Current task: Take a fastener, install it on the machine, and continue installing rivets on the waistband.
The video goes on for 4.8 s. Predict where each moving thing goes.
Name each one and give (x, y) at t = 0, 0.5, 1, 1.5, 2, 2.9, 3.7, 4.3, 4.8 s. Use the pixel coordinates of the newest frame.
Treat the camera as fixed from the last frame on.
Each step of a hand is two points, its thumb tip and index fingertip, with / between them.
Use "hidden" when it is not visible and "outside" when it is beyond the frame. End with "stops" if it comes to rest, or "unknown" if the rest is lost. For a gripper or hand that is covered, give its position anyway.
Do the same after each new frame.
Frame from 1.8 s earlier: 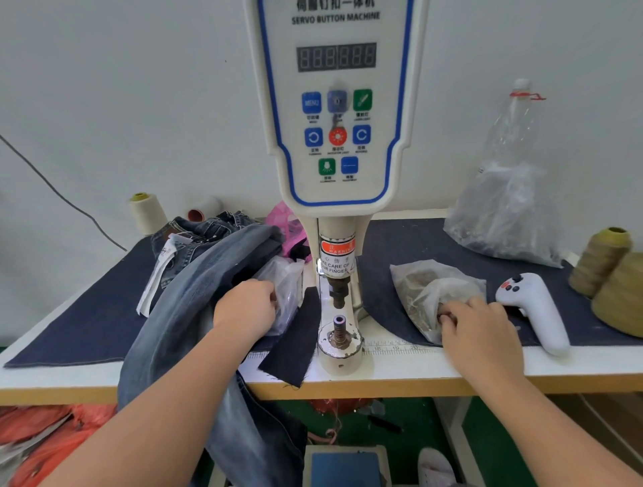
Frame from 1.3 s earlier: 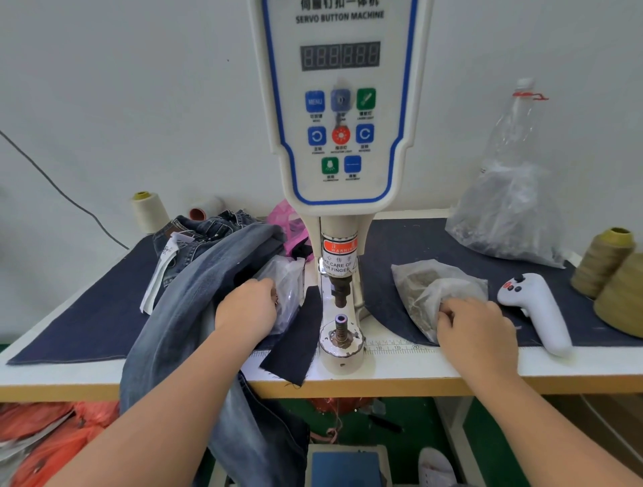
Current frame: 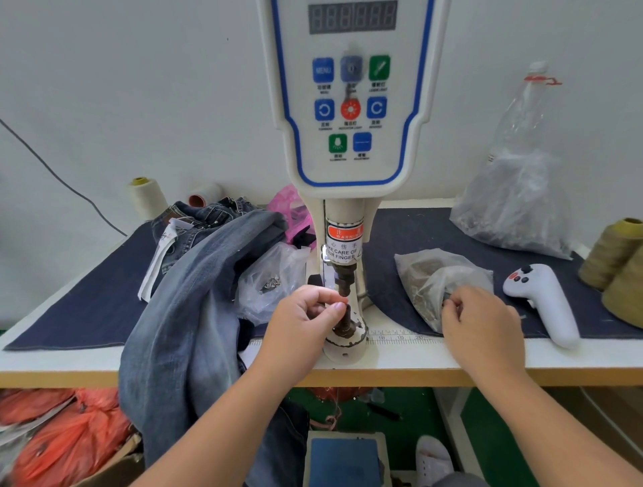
small metal rivet fastener: hidden hidden (357, 323) (360, 322) (349, 313) (342, 299) (344, 295) hidden hidden
left hand: (340, 304)/(348, 301) (338, 302)/(346, 300) (349, 306)/(355, 334) (360, 322)/(358, 348) (345, 304)/(350, 316) (337, 304)/(342, 298) (344, 300)/(350, 302) (344, 309)/(348, 297) (327, 317)/(343, 300)
right hand: (458, 301)/(457, 321) (461, 290)/(460, 309) (361, 318)/(356, 324) (361, 331)/(357, 330) (362, 328)/(361, 324) (378, 353)/(376, 357) (385, 363)/(384, 368) (384, 376)/(384, 381) (360, 385)/(360, 393)

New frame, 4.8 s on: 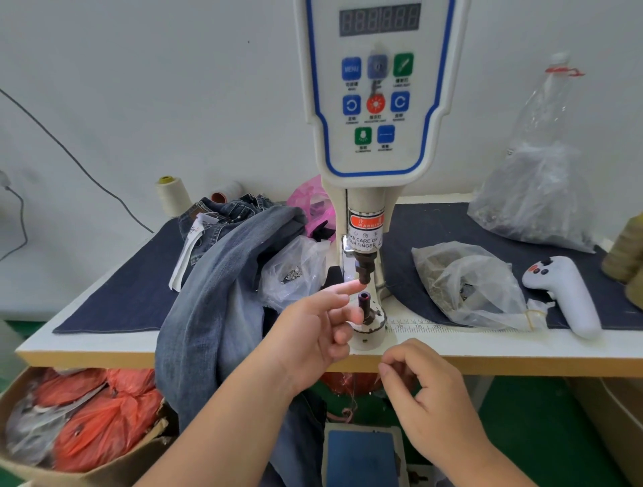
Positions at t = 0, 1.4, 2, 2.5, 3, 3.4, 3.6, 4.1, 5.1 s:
faded grey-blue jeans: (216, 301) (239, 305) (249, 324) (274, 325) (285, 290) (267, 313) (265, 311) (256, 313) (288, 332)
left hand: (348, 303)/(363, 288) (293, 352)/(277, 320) (237, 403)/(234, 420) (255, 292)/(255, 310) (290, 301)/(296, 314) (354, 400)/(343, 399) (338, 391)/(348, 385) (344, 379)/(362, 358) (267, 312)/(268, 310)
right hand: (380, 368)/(380, 376) (356, 371)/(358, 367) (344, 381)/(362, 389) (355, 388)/(347, 396) (378, 367)/(375, 367) (372, 345)/(378, 352) (356, 371)/(352, 336) (355, 372)/(336, 348) (361, 386)/(354, 362)

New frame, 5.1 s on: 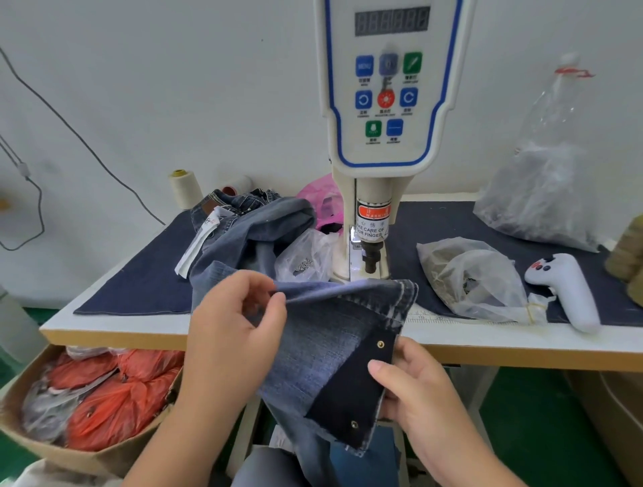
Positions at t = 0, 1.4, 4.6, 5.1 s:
faded grey-blue jeans: (296, 316) (265, 310) hidden hidden
left hand: (278, 295)/(279, 293) (267, 259)/(225, 247) unknown
right hand: (365, 369)/(359, 346) (361, 344)/(357, 346) unknown

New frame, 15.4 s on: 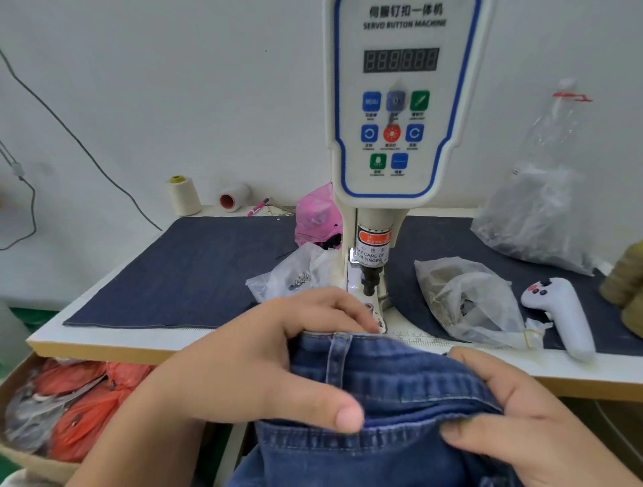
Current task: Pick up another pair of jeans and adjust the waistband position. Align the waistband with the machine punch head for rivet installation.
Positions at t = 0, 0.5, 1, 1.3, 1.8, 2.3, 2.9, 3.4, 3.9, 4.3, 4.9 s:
bright blue jeans: hidden (426, 404) (372, 401) (382, 385) (363, 363) (364, 370) (349, 348) (347, 352) (345, 352) (349, 354) (353, 354)

